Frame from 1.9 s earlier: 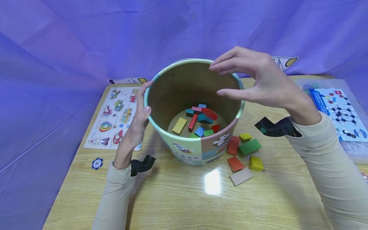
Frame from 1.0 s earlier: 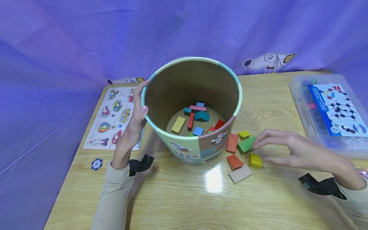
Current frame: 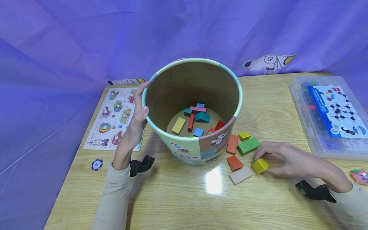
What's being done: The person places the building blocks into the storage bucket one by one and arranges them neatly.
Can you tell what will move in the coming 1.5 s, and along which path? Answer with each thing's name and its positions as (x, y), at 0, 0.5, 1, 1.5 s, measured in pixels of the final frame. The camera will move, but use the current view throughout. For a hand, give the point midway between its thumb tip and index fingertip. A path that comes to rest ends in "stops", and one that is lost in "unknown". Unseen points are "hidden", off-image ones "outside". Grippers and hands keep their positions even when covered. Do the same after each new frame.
yellow triangular block: (260, 166) (269, 120) (220, 76) (210, 73)
right hand: (258, 167) (268, 123) (223, 81) (213, 75)

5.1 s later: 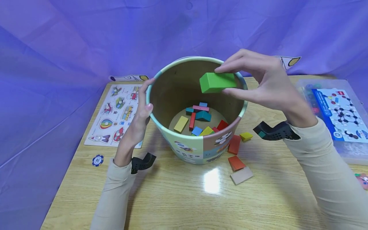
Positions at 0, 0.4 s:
green rectangular block: (218, 82) (199, 116)

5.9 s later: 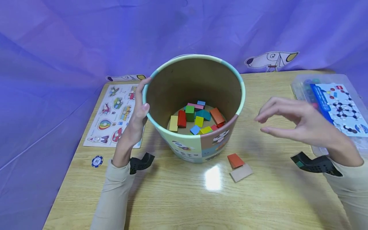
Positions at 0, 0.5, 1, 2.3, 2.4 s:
orange trapezoid block: (235, 161) (237, 163) (253, 142) (245, 72) (233, 73)

